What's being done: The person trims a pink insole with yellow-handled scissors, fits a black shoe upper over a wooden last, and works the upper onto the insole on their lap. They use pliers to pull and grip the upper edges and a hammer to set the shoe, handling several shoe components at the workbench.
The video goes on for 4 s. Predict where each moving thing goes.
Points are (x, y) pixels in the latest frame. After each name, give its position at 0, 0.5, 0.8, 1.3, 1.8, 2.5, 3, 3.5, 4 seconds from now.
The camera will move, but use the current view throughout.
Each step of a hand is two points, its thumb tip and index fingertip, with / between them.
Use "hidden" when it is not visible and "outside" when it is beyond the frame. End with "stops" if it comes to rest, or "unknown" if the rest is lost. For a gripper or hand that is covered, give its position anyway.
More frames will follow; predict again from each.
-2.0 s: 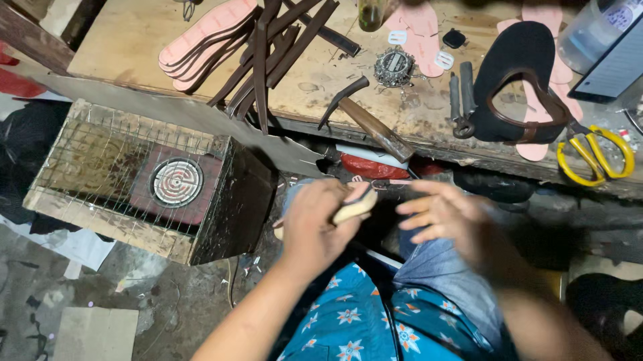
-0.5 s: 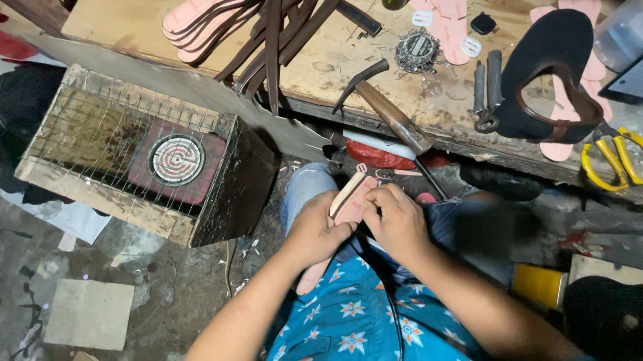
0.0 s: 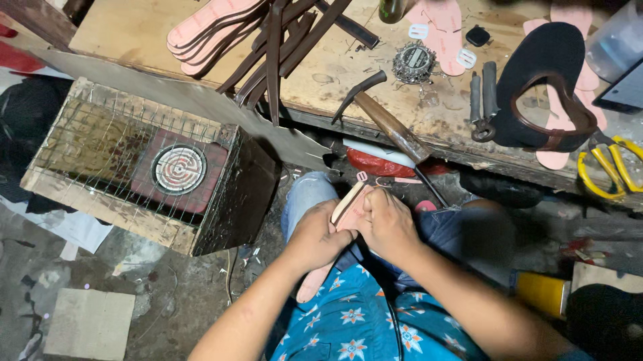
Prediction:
wooden shoe last: (344, 204) (338, 251) (339, 251) (386, 242) (373, 251) (360, 253) (390, 255) (384, 234) (378, 230)
pink insole: (340, 231) (327, 232) (313, 235) (375, 173) (392, 180) (371, 177) (403, 223) (387, 218) (379, 222)
left hand: (352, 235)/(348, 209) (333, 227)/(341, 199) (307, 217)/(347, 187) (361, 195)/(389, 181) (362, 214)/(374, 178) (347, 214)/(355, 179) (377, 283)/(389, 227) (375, 243)/(391, 192) (410, 255)/(415, 228)
right hand: (365, 213)/(373, 206) (447, 108)/(450, 103) (425, 109)/(421, 99) (412, 199)/(410, 170) (412, 225)/(427, 197) (379, 226)/(382, 185) (458, 258)/(448, 217) (425, 247)/(430, 223) (428, 251)/(431, 228)

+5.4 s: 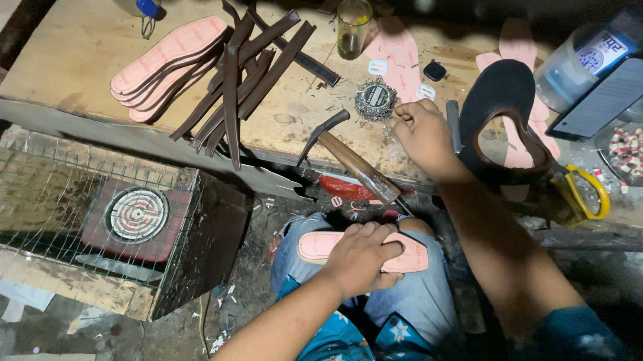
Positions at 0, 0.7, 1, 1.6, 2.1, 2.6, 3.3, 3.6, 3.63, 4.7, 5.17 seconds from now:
right hand: (396, 120)/(398, 112) (412, 122)/(407, 115) (399, 124)/(400, 122) (399, 135)/(396, 133) (402, 132)/(401, 126) (411, 122)/(413, 121) (401, 126)/(399, 122) (405, 126)/(402, 119) (405, 126)/(403, 118) (407, 121)/(416, 115) (413, 121)/(418, 116)

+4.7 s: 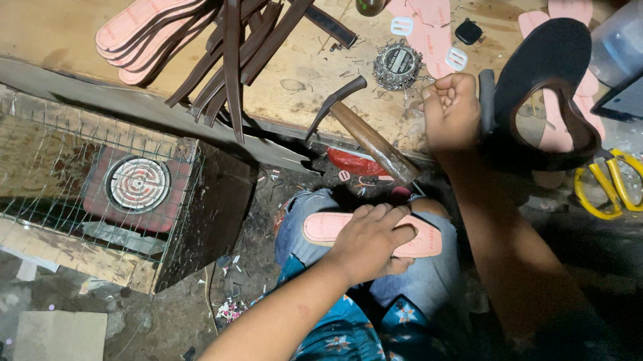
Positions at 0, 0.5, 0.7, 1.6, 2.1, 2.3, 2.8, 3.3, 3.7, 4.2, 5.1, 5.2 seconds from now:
wooden shoe last: (371, 240) (370, 239) (370, 240) (372, 239) (375, 241) (376, 243) (381, 248) (382, 245) (371, 236) stops
pink insole: (372, 233) (372, 232) (372, 233) (374, 232) (377, 234) (377, 237) (383, 243) (383, 238) (374, 229) (372, 222) stops
left hand: (408, 267)/(410, 237) (408, 267)/(410, 237) (407, 267)/(409, 237) (409, 267)/(411, 237) (411, 267)/(412, 239) (408, 270)/(411, 243) (419, 274)/(426, 250) (416, 268)/(419, 246) (410, 262)/(415, 230) (405, 256)/(412, 221) (405, 257)/(409, 224) (405, 257)/(407, 224)
right hand: (429, 91)/(440, 84) (437, 91)/(443, 85) (437, 91)/(442, 85) (431, 93)/(443, 85) (415, 81)/(421, 72) (385, 64)/(382, 63) (358, 84)/(362, 83) (350, 59)/(353, 51) (439, 182)/(437, 174) (427, 229)/(428, 226) (421, 238)/(422, 234) (418, 236)/(420, 232)

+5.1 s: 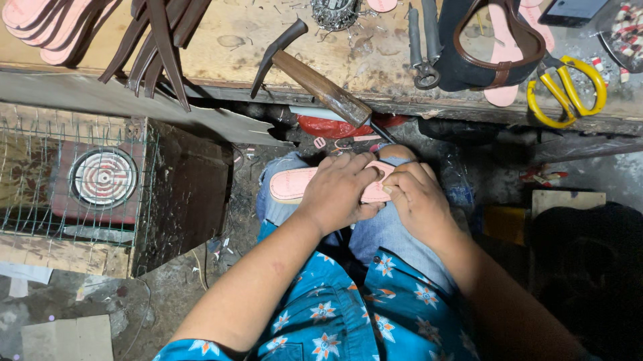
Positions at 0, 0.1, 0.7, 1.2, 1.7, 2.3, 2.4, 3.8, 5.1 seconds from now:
wooden shoe last: (340, 192) (339, 192) (338, 191) (339, 190) (338, 190) (338, 188) (336, 185) (300, 211) (368, 197)
pink insole: (340, 183) (339, 183) (338, 184) (339, 183) (339, 183) (338, 181) (336, 179) (295, 150) hidden
wooden-handled hammer: (312, 82) (312, 82) (306, 81) (438, 202) (435, 205) (458, 201) (447, 198) (395, 173) (301, 55)
black shoe upper with brown trim: (487, 40) (487, 40) (487, 40) (487, 40) (487, 40) (487, 40) (487, 40) (487, 40) outside
left hand: (377, 210)/(376, 177) (377, 210)/(374, 177) (376, 210)/(378, 177) (376, 210)/(376, 177) (374, 209)/(373, 176) (374, 209)/(373, 172) (361, 209)/(373, 169) (289, 184)/(306, 174) (357, 206)/(347, 162)
right hand: (390, 189)/(390, 185) (387, 187)/(389, 183) (319, 123)/(324, 82) (444, 234)/(449, 213) (443, 245)/(453, 220) (448, 237)/(455, 219) (439, 235)/(443, 218) (400, 203)/(403, 169) (492, 82)/(510, 58)

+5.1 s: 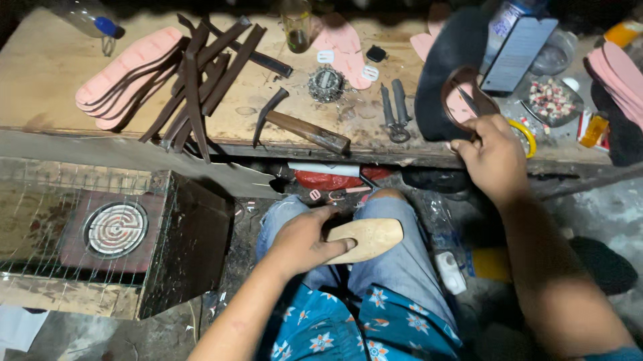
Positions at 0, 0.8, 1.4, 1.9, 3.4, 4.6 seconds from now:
wooden shoe last: (360, 241) (343, 232) (343, 223) (344, 223) (340, 223) (333, 233)
black shoe upper with brown trim: (452, 78) (417, 74) stops
black shoe upper with brown trim: hidden hidden (605, 342) (605, 342) (603, 326) (424, 216)
left hand: (350, 248)/(340, 210) (307, 253)/(317, 222) (314, 239)/(307, 213) (316, 239)/(309, 214) (312, 239)/(305, 214) (405, 309)/(377, 216)
right hand: (453, 143)/(464, 125) (450, 247)/(458, 234) (516, 289)/(534, 284) (522, 281)/(535, 275) (614, 288)/(609, 286) (399, 284)/(400, 257)

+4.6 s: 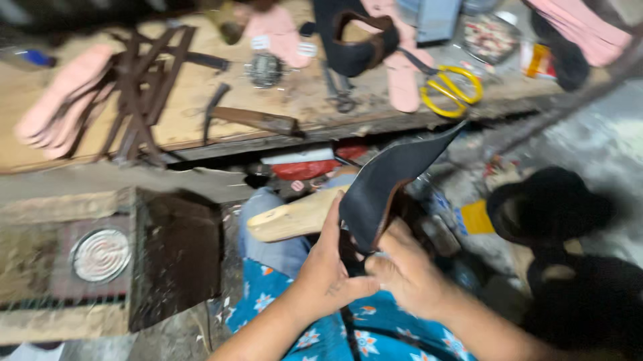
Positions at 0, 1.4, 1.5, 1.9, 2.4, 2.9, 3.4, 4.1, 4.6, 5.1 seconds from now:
black shoe upper with brown trim: (387, 186) outside (88, 349) (108, 273) (109, 272) (96, 279) (75, 284) (120, 257) outside (276, 254)
left hand: (379, 281)/(338, 194) outside outside (81, 307)/(95, 299) (93, 303)/(97, 300) (91, 308)/(95, 305) (80, 306)/(92, 295) (78, 301)/(96, 287) outside (201, 299)/(214, 267)
right hand: (370, 258)/(368, 231) (378, 224)/(361, 210) (381, 227)/(364, 213) (385, 221)/(386, 218) (388, 221)/(389, 218) (389, 222)/(391, 219) (395, 223)/(398, 220) (396, 223)/(398, 218) (384, 233)/(383, 224) (334, 240)/(318, 219)

